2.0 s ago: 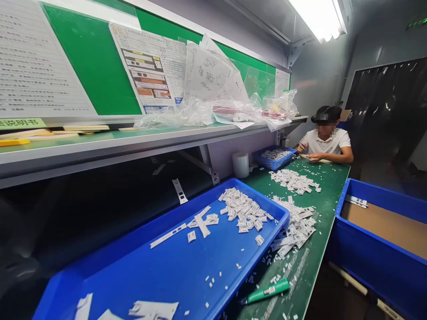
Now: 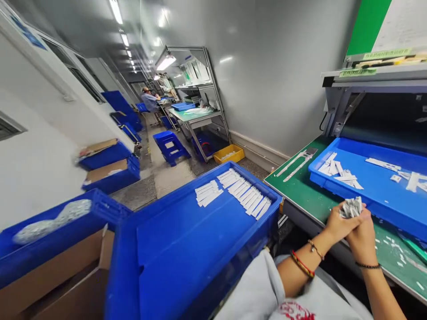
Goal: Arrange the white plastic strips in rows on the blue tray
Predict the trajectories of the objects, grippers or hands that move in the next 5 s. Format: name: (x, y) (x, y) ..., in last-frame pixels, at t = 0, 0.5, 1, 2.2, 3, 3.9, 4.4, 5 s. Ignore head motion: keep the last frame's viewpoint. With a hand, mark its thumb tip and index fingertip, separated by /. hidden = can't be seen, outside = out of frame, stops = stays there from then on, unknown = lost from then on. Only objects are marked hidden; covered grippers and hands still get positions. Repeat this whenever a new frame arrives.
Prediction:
bundle of white plastic strips: (352, 208) (275, 174) (209, 214) (222, 215) (222, 216) (222, 214) (214, 207) (209, 201)
left hand: (372, 219)/(364, 211) (281, 165)/(282, 163) (211, 218)/(209, 214) (223, 218)/(226, 210) (223, 217)/(226, 210) (223, 215)/(226, 208) (219, 209)/(218, 203) (214, 203)/(214, 204)
right hand: (338, 217)/(340, 218) (276, 204)/(275, 177) (240, 194)/(236, 191) (213, 193)/(212, 192) (213, 183)/(211, 184) (215, 188)/(213, 188) (222, 194)/(219, 193) (220, 205)/(219, 202)

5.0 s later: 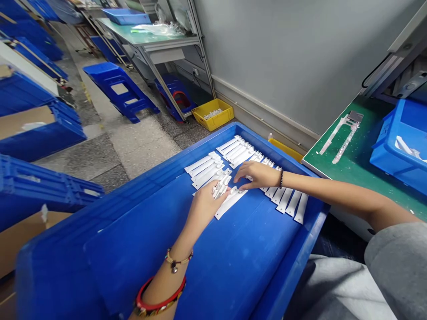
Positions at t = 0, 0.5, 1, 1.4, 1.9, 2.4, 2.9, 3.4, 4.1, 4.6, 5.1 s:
bundle of white plastic strips: (219, 187) (247, 211) (255, 224) (254, 222) (254, 222) (254, 222) (254, 221) (257, 220) (263, 219) stops
white plastic strip: (226, 199) (220, 206) (222, 198) stops
left hand: (229, 190)/(226, 190) (248, 214)/(250, 205) (257, 228)/(257, 223) (258, 227)/(256, 223) (257, 228)/(254, 225) (258, 228)/(254, 225) (258, 227)/(254, 224) (260, 227)/(258, 224) stops
right hand: (238, 192)/(234, 186) (240, 198)/(235, 196) (240, 195)/(232, 190) (227, 177)/(221, 179) (215, 158)/(212, 159) (220, 168)/(216, 167) (227, 174)/(222, 172) (215, 152)/(216, 155) stops

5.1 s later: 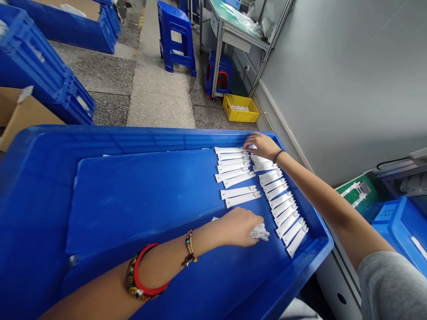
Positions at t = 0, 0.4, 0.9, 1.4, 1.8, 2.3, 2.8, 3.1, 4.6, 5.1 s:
bundle of white plastic strips: (258, 233) (257, 232) (256, 231) (256, 231) (256, 231) (254, 231) (239, 221) (243, 217) (223, 248) (223, 248)
left hand: (254, 240)/(253, 235) (255, 240)/(252, 236) (254, 239)/(252, 234) (255, 239)/(252, 234) (256, 239)/(252, 235) (255, 239)/(250, 235) (245, 233)/(243, 225) (242, 233)/(245, 223) unknown
right hand: (247, 149)/(243, 151) (246, 152)/(242, 150) (248, 160)/(246, 159) (249, 173)/(243, 169) (251, 173)/(245, 168) (264, 179)/(257, 183) (274, 240)/(263, 237) (271, 238)/(261, 236) (273, 236)/(261, 241) (271, 238)/(265, 245)

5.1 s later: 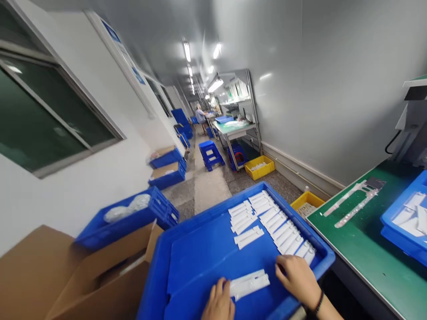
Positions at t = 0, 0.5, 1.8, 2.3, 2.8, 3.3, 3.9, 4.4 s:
bundle of white plastic strips: (248, 284) (248, 284) (248, 284) (248, 284) (251, 276) (259, 274) (254, 260) (251, 256)
right hand: (279, 263)/(278, 272) (277, 266)/(280, 271) (277, 270)/(281, 277) (277, 270)/(281, 277) (265, 227)/(259, 220) (261, 231)/(257, 226) (262, 248)/(265, 246) (264, 244)/(263, 244)

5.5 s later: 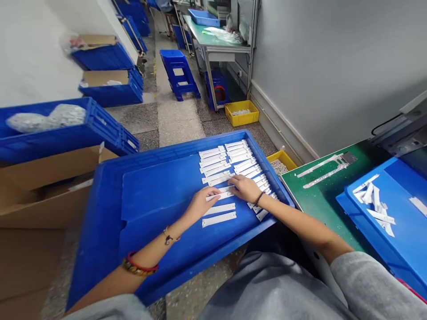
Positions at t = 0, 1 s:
bundle of white plastic strips: (220, 194) (223, 209)
left hand: (220, 195)/(220, 195) (217, 212)/(218, 212)
right hand: (230, 190)/(228, 186) (233, 202)/(230, 204)

